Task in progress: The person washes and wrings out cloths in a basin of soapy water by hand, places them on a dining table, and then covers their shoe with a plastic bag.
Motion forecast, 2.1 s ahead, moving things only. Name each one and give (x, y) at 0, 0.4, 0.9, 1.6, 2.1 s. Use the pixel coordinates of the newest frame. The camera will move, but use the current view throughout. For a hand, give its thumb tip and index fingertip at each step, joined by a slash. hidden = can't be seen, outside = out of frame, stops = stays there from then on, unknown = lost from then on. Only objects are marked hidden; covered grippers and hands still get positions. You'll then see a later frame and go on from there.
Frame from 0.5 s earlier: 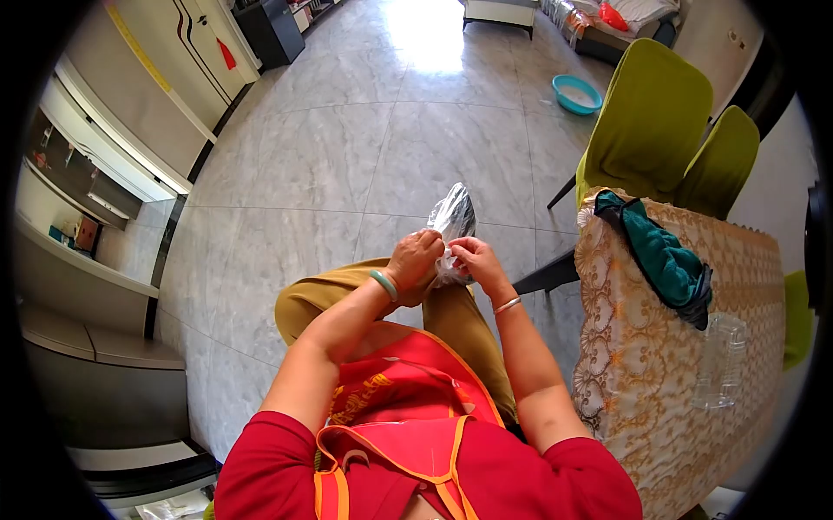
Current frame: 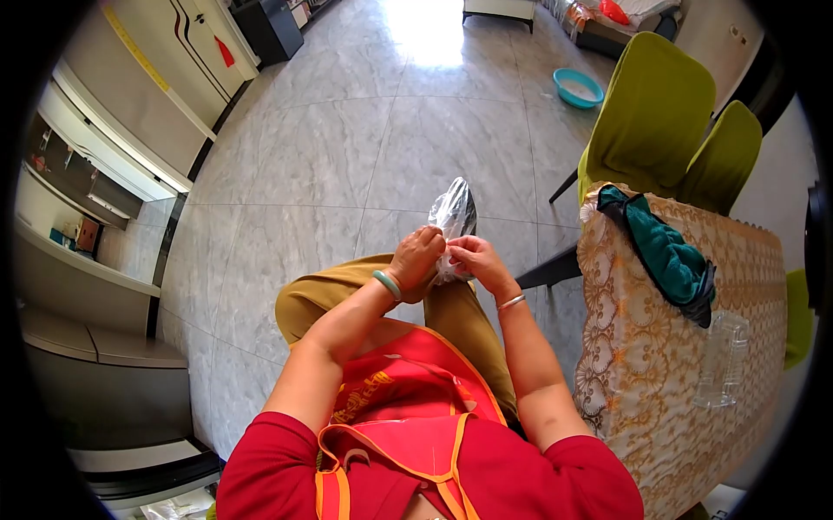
clear plastic bag: (452, 224) (453, 228) (454, 229) (456, 226) (393, 212)
left hand: (439, 251)/(439, 245) (435, 253)/(432, 248) (425, 234)/(418, 233) (420, 229)/(413, 225) (442, 240)/(437, 219)
right hand: (452, 246)/(448, 248) (469, 239)/(468, 236) (470, 266)/(473, 264) (485, 266)/(485, 265) (536, 246)/(504, 250)

